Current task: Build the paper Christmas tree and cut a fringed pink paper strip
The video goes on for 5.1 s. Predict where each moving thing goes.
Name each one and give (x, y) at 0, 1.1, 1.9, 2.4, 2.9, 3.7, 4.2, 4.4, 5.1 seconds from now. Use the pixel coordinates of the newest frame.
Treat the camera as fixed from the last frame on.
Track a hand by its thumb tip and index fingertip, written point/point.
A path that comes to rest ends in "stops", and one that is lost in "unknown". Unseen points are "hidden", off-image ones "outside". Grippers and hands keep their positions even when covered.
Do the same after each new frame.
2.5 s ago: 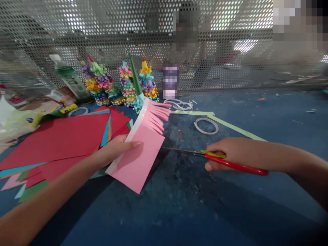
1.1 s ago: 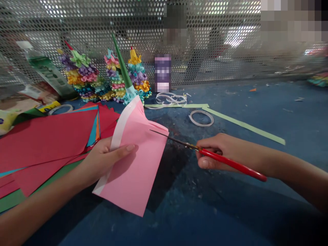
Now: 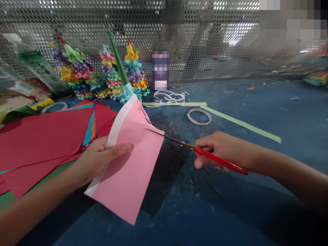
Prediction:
pink fringed paper sheet: (128, 161) (129, 172) (134, 161) (132, 153) (130, 152) (129, 153) (128, 155) stops
red-handled scissors: (198, 150) (192, 157) (199, 163) (205, 158) (203, 157) (198, 154) (189, 150) (187, 150) (178, 148)
left hand: (135, 146)/(130, 150) (142, 155)/(136, 160) (139, 155)/(133, 159) (137, 148)/(134, 149) (134, 145)/(132, 145) (134, 146)/(133, 146) (133, 147)/(133, 149) stops
right hand: (189, 163)/(207, 162) (186, 174)/(202, 170) (191, 179)/(207, 175) (195, 172)/(211, 170) (193, 170)/(208, 171) (187, 167)/(206, 166) (176, 163)/(199, 163) (178, 165)/(197, 163) (169, 163)/(189, 160)

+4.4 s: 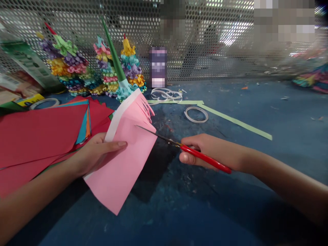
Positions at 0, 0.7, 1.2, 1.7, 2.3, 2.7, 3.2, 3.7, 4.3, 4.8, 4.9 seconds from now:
pink fringed paper sheet: (123, 152) (123, 154) (123, 155) (124, 153) (134, 159) (138, 146) (136, 144) (135, 145) (134, 148) (131, 147) (131, 148)
red-handled scissors: (184, 148) (176, 146) (173, 145) (172, 144) (209, 169) (236, 171) (204, 146) (200, 144) (198, 145) (189, 141) (188, 141)
left hand: (130, 145)/(130, 147) (131, 146)/(130, 147) (130, 148)/(130, 149) (129, 149)/(130, 150) (134, 157)/(129, 161) (139, 146)/(138, 149) (137, 142)/(134, 148) (135, 141)/(131, 146) stops
right hand: (176, 163)/(194, 160) (168, 160)/(187, 157) (165, 160)/(184, 158) (163, 159)/(183, 157) (208, 189)/(214, 182) (227, 187)/(243, 190) (196, 161)/(209, 160) (192, 153)/(202, 157) (188, 161)/(202, 158) (180, 153)/(193, 154) (180, 153)/(193, 153)

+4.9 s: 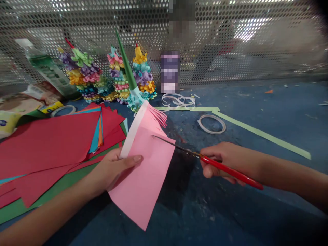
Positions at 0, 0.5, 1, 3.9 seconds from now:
red-handled scissors: (206, 159) (200, 154) (195, 154) (214, 165)
right hand: (196, 173)/(212, 173) (193, 169)/(206, 167) (190, 171)/(204, 168) (209, 181)/(217, 175)

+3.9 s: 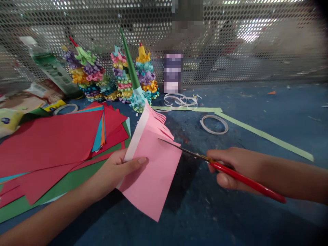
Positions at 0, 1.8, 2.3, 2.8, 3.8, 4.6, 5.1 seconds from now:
pink fringed paper sheet: (151, 163) (150, 158) (150, 159) (149, 161) (147, 165) (146, 171) (146, 172)
red-handled scissors: (217, 165) hidden hidden (226, 176) (215, 175) (204, 175) (199, 175)
left hand: (150, 158)/(148, 163) (148, 155)/(146, 155) (149, 157)/(145, 161) (148, 157)/(143, 161) (149, 161)/(147, 162) (150, 166)/(149, 166) (149, 168)/(150, 167)

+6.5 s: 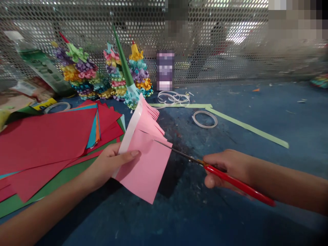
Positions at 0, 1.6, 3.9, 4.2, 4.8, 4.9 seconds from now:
pink fringed paper sheet: (143, 150) (141, 157) (147, 154) (146, 154) (146, 158) (144, 157)
red-handled scissors: (211, 169) (191, 160) hidden (215, 168) (206, 168) (204, 165)
left hand: (141, 151)/(139, 155) (139, 158)/(142, 159) (144, 155)/(138, 167) (143, 155)/(135, 172) (141, 158)/(138, 170) (140, 157)/(137, 169)
right hand: (198, 184)/(215, 182) (178, 177)/(198, 172) unknown

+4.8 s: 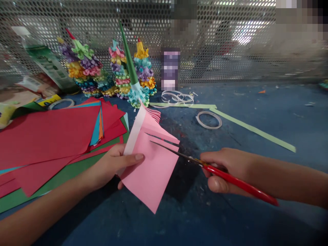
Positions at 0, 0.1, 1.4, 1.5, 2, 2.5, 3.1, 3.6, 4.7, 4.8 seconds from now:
red-handled scissors: (211, 169) (209, 167) (236, 181) (238, 182) (233, 185) (228, 182) (222, 177) (212, 171) (199, 165) (198, 164)
left hand: (145, 156)/(141, 168) (145, 156)/(141, 168) (151, 158)/(144, 168) (149, 155)/(146, 162) (151, 158)/(148, 166) (149, 157)/(144, 167) (150, 156)/(140, 169) stops

